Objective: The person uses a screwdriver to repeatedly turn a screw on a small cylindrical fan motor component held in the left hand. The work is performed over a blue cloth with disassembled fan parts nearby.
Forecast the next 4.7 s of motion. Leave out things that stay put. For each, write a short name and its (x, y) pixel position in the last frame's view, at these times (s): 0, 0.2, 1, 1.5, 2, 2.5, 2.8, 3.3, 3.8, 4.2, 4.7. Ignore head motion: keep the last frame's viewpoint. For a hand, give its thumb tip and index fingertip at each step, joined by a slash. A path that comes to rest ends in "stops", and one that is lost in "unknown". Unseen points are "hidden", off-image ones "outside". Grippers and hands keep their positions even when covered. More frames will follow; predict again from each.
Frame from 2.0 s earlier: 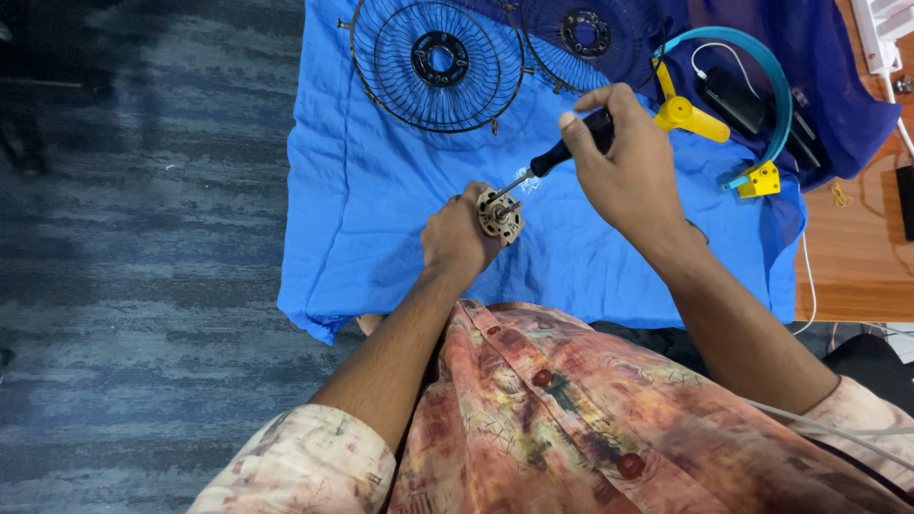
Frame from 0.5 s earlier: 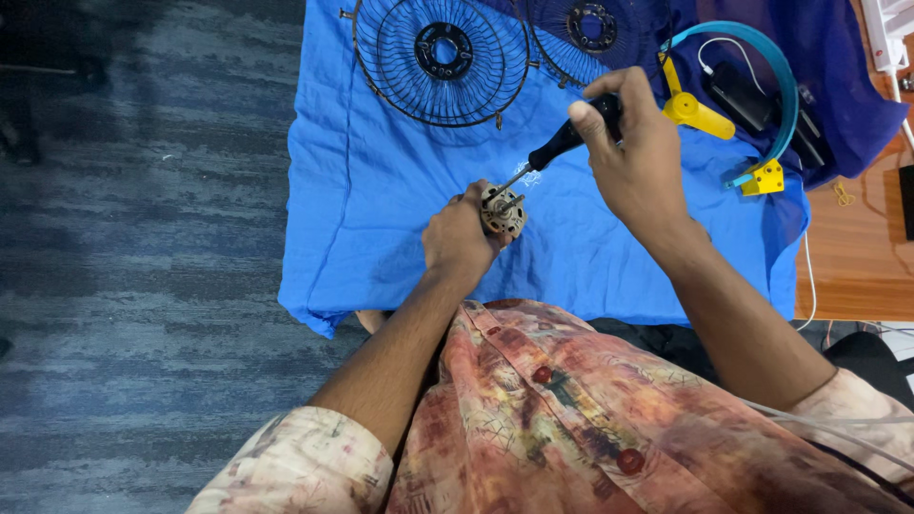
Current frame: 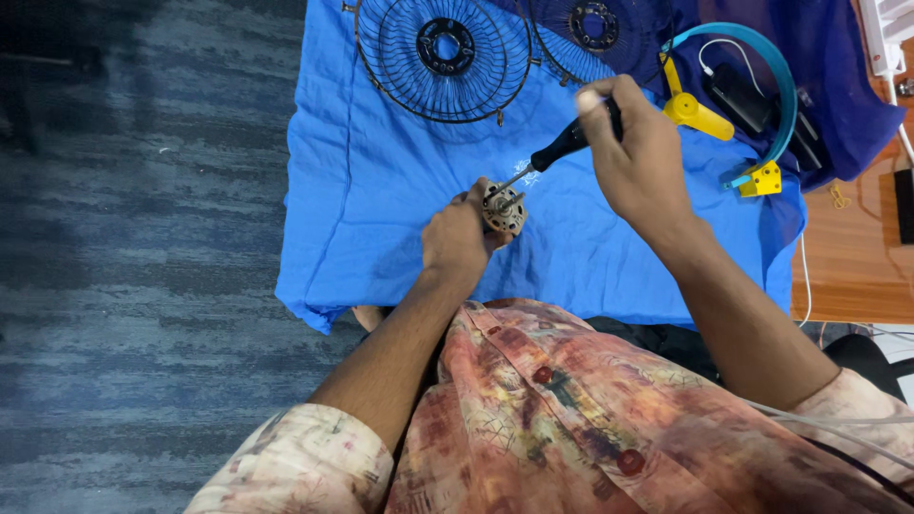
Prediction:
left hand: (508, 239)/(483, 183) (509, 234)/(475, 179) (506, 238)/(478, 194) stops
right hand: (584, 95)/(584, 93) (590, 114)/(587, 97) (588, 131)/(587, 98) (580, 118)/(591, 101) (592, 127)/(624, 97) (573, 107)/(590, 96) (574, 120)/(592, 96) (555, 126)/(594, 110) (555, 125)/(578, 102) (573, 123)/(597, 79) (584, 119)/(597, 86)

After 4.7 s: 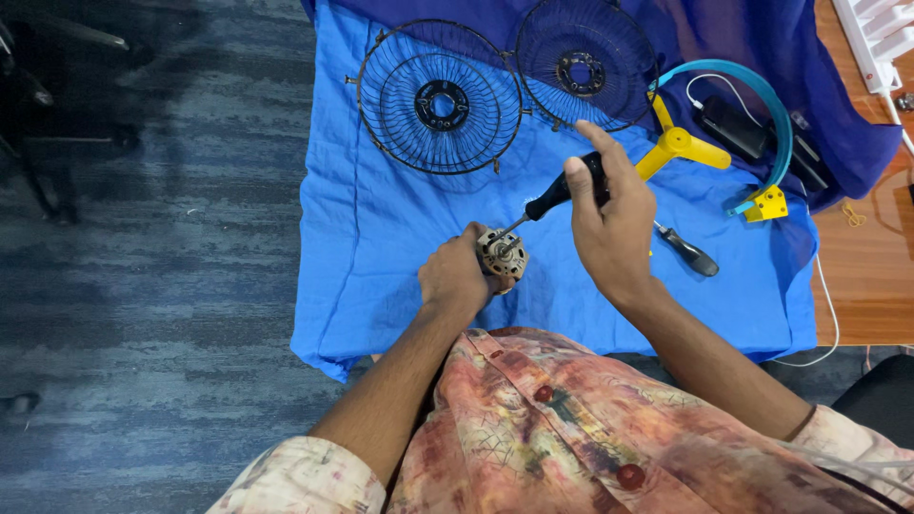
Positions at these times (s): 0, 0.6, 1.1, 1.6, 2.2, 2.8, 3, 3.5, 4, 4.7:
right hand: (570, 163)/(581, 132) (577, 150)/(593, 175) (554, 191)/(570, 168) (553, 188)/(578, 185) (548, 192)/(557, 167) (570, 184)/(590, 180) (563, 189)/(578, 180) (564, 198)/(592, 166) (565, 199)/(574, 157) (568, 207)/(572, 183)

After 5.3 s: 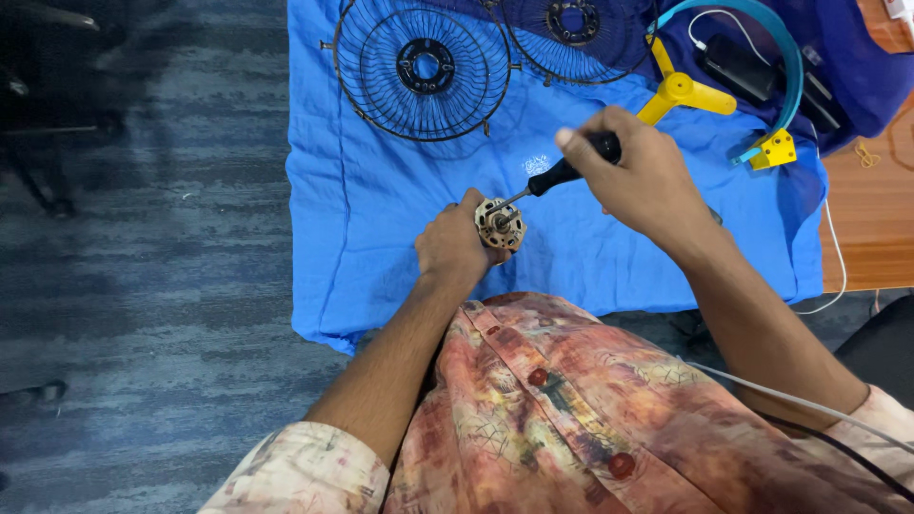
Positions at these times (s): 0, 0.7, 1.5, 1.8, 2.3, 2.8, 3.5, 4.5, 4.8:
black-handled screwdriver: (553, 177) (558, 179) (563, 193) (560, 190) (557, 176) (555, 173) (566, 185) (560, 178) (554, 180)
right hand: (565, 146)/(587, 151) (576, 145)/(605, 151) (566, 167)/(586, 148) (576, 157)/(590, 157) (569, 153)/(584, 136) (566, 168)/(578, 139) (574, 147)/(599, 139) (578, 145)/(601, 158) (566, 157)/(592, 160)

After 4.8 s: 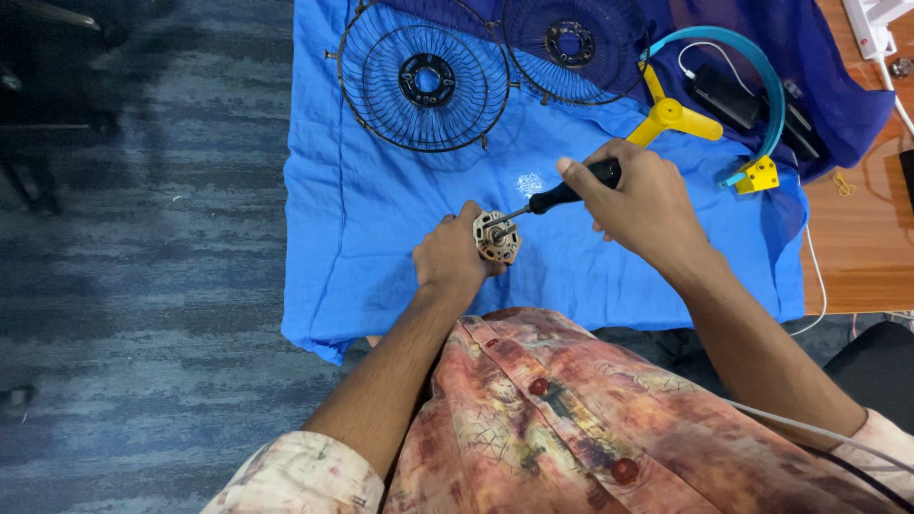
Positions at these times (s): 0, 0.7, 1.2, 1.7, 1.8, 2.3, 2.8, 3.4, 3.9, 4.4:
black-handled screwdriver: (553, 197) (552, 201) (571, 193) (565, 193) (565, 195) (558, 182) (555, 181) (557, 182) (554, 190) (562, 197)
right hand: (566, 176)/(589, 180) (560, 186)/(574, 184) (584, 174)/(598, 175) (578, 174)/(590, 176) (577, 174)/(592, 179) (574, 157)/(598, 163) (565, 171)/(577, 146) (568, 161)/(595, 159) (563, 183)/(569, 153) (583, 167)/(595, 185)

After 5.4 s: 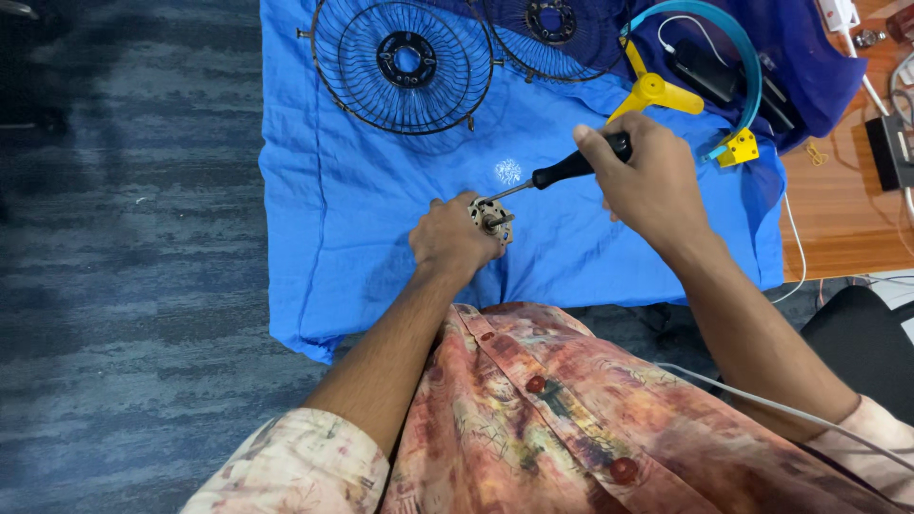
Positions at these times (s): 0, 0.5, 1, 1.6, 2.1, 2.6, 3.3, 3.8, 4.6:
right hand: (582, 142)/(600, 153) (573, 156)/(596, 109) (575, 143)/(597, 150) (571, 152)/(582, 132) (573, 153)/(592, 156) (568, 157)/(590, 132) (569, 168)/(585, 126) (580, 153)/(594, 160) (586, 155)/(601, 150)

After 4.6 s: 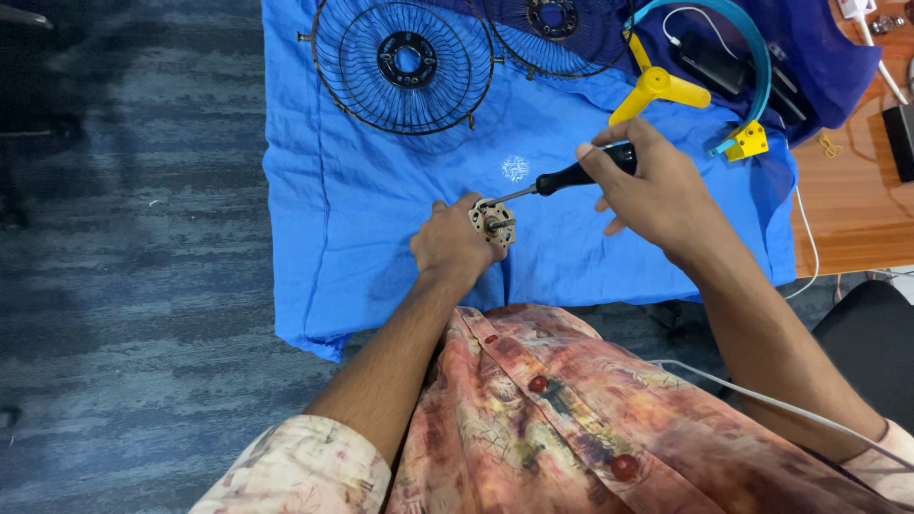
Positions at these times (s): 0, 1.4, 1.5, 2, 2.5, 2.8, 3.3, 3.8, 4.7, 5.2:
right hand: (588, 157)/(604, 151) (578, 153)/(600, 142) (567, 157)/(582, 126) (583, 146)/(600, 153) (560, 172)/(578, 123) (564, 158)/(584, 126) (574, 155)/(578, 130) (578, 161)/(595, 153) (566, 167)/(575, 133) (567, 166)/(585, 145)

